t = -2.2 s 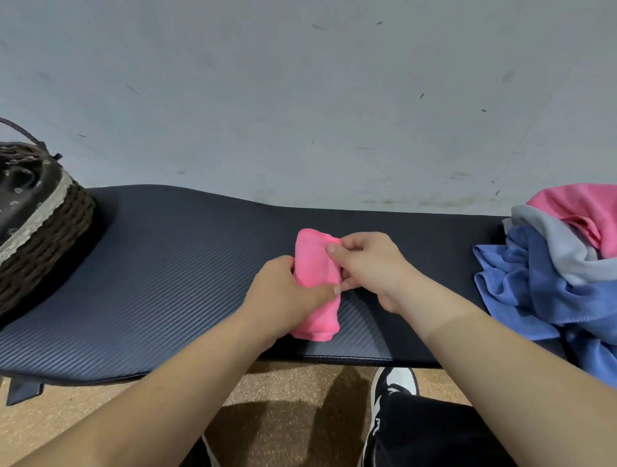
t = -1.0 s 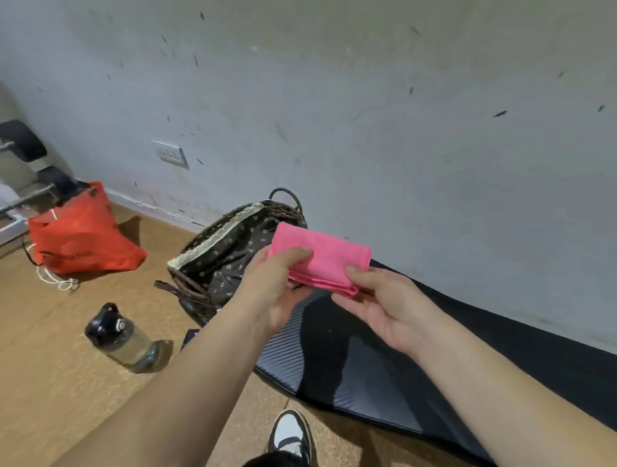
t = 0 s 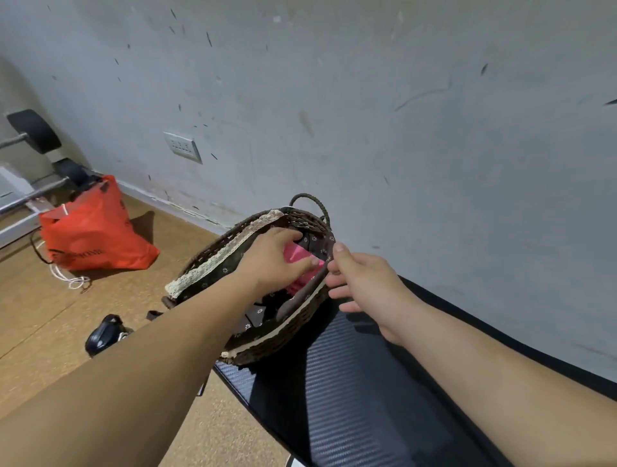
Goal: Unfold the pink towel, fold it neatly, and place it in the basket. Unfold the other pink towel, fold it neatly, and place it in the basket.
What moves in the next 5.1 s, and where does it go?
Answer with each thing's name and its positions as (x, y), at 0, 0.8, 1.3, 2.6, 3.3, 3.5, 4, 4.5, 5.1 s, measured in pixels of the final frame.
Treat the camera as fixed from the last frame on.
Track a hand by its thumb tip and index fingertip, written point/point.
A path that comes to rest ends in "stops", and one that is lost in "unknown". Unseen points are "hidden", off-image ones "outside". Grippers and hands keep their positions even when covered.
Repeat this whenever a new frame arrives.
pink towel: outside outside outside outside outside outside (552, 408) (509, 415) (521, 416)
left hand: (319, 259)/(299, 237) (305, 266)/(292, 253) (554, 412)/(549, 387) outside outside outside outside outside (603, 410)/(603, 410)
right hand: (337, 243)/(324, 267) (350, 266)/(337, 278) (585, 405)/(549, 426) outside outside outside outside outside outside

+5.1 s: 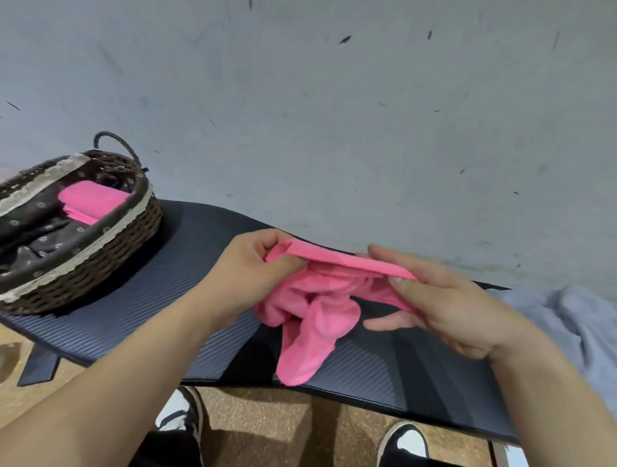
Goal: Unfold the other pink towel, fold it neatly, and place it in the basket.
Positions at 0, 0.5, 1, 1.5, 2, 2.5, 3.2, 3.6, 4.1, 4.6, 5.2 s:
pink towel: (323, 299) (308, 305) (317, 294) (306, 339) (320, 314) (333, 274) (342, 285) (347, 319) (329, 316) (344, 323) (328, 312)
left hand: (304, 254)/(306, 255) (293, 309)/(271, 295) (252, 275)/(247, 281) (344, 308)/(352, 311) (303, 295)/(286, 300) (262, 218)/(273, 221) (345, 348)/(366, 297) (322, 322)/(328, 323) (321, 389)/(286, 369) (259, 286)/(250, 254) (228, 320)/(203, 314)
right hand: (386, 279)/(363, 252) (383, 263)/(389, 295) (439, 258)/(446, 295) (352, 303)/(343, 312) (396, 269)/(426, 304) (423, 239)/(460, 276) (387, 320)/(431, 347) (394, 299)/(391, 365) (345, 323)/(382, 304) (360, 356)/(386, 291) (328, 294)/(342, 260)

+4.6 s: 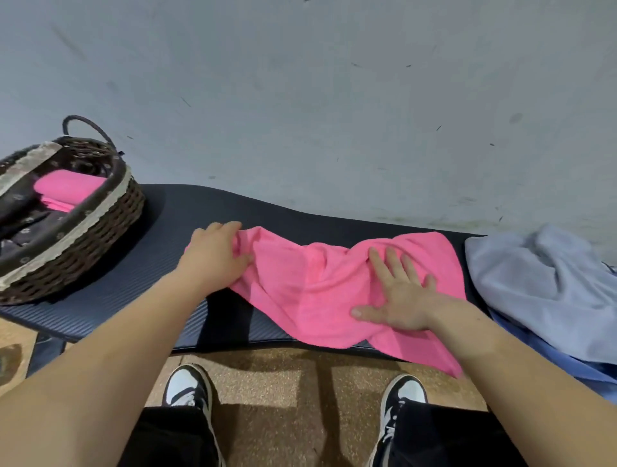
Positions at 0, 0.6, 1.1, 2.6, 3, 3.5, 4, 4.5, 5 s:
pink towel: (337, 289) (318, 279) (314, 296) (333, 262) (318, 262) (318, 270) (318, 275) (304, 279) (283, 279)
left hand: (249, 256)/(237, 227) (221, 288)/(196, 285) (249, 253)/(237, 256) (186, 271)/(161, 287) (132, 218)/(119, 218) (161, 244)/(159, 242) (214, 230)/(197, 206) (293, 278)/(277, 240) (389, 310)/(379, 262)
right hand: (352, 310)/(373, 248) (317, 255)/(328, 223) (318, 319)/(298, 278) (232, 246)/(241, 221) (210, 248)/(233, 221) (204, 287)/(220, 244) (244, 254)/(265, 221) (352, 260)/(373, 235) (402, 270)/(415, 245)

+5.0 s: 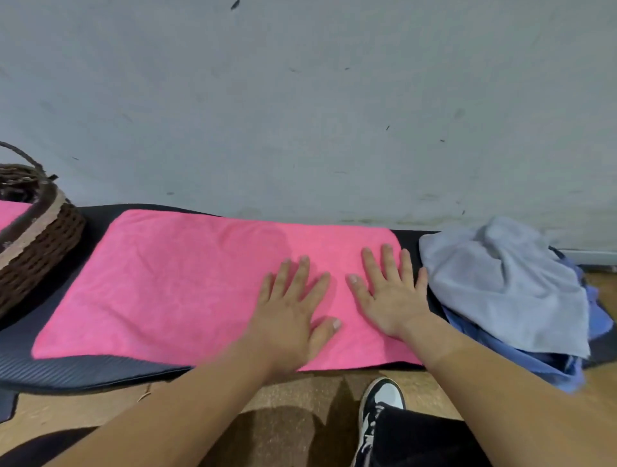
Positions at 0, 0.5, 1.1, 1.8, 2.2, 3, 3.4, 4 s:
pink towel: (236, 291) (236, 291) (245, 294) (247, 297) (281, 297) (262, 298) (270, 305) (254, 300)
left hand: (337, 318)/(327, 269) (360, 342)/(354, 293) (413, 378)/(414, 346) (408, 319)/(405, 340) (457, 316)/(454, 336) (191, 315)/(174, 331) (136, 318)/(132, 331) (105, 325)/(92, 342)
right hand: (353, 275)/(367, 247) (395, 272)/(412, 249) (390, 263)/(399, 253) (390, 233)/(398, 232) (464, 216)/(464, 227) (245, 187)/(249, 193) (198, 208)/(200, 211) (169, 208)/(175, 218)

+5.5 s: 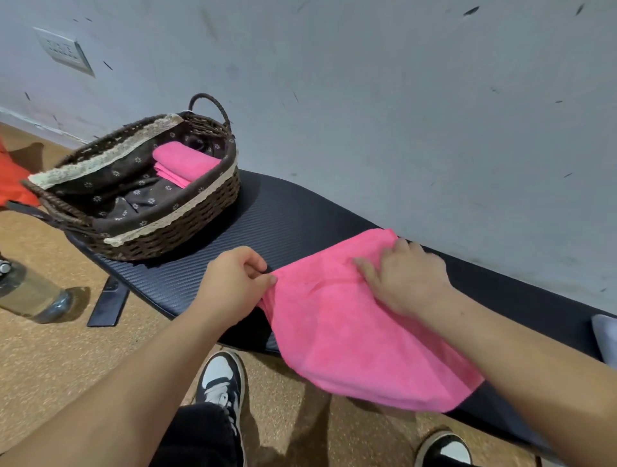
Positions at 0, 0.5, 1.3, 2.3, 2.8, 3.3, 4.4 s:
pink towel: (366, 327) (374, 329) (407, 348) (404, 346) (408, 342) (406, 331) (416, 330)
left hand: (275, 278)/(265, 273) (269, 283)/(274, 275) (345, 261)/(355, 262) (338, 255)/(339, 246) (342, 246)/(346, 250) (351, 223)/(349, 205) (364, 408)/(362, 317)
right hand: (360, 256)/(387, 259) (380, 244)/(375, 244) (496, 310)/(496, 304) (474, 290)/(486, 297) (475, 300)/(480, 304) (496, 266)/(507, 255) (417, 405)/(419, 343)

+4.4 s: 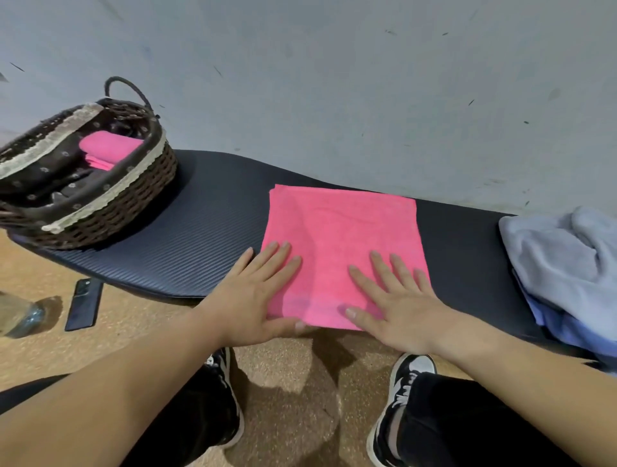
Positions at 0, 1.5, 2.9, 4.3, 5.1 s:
pink towel: (342, 253) (346, 233) (353, 256) (340, 245) (362, 247)
left hand: (305, 322)/(298, 253) (302, 268)/(302, 268) (279, 216)/(282, 207) (287, 210)/(284, 222) (364, 206)/(357, 213)
right hand: (347, 310)/(350, 264) (387, 307)/(386, 285) (401, 226)/(407, 230) (342, 245)/(347, 215) (389, 218)/(386, 240)

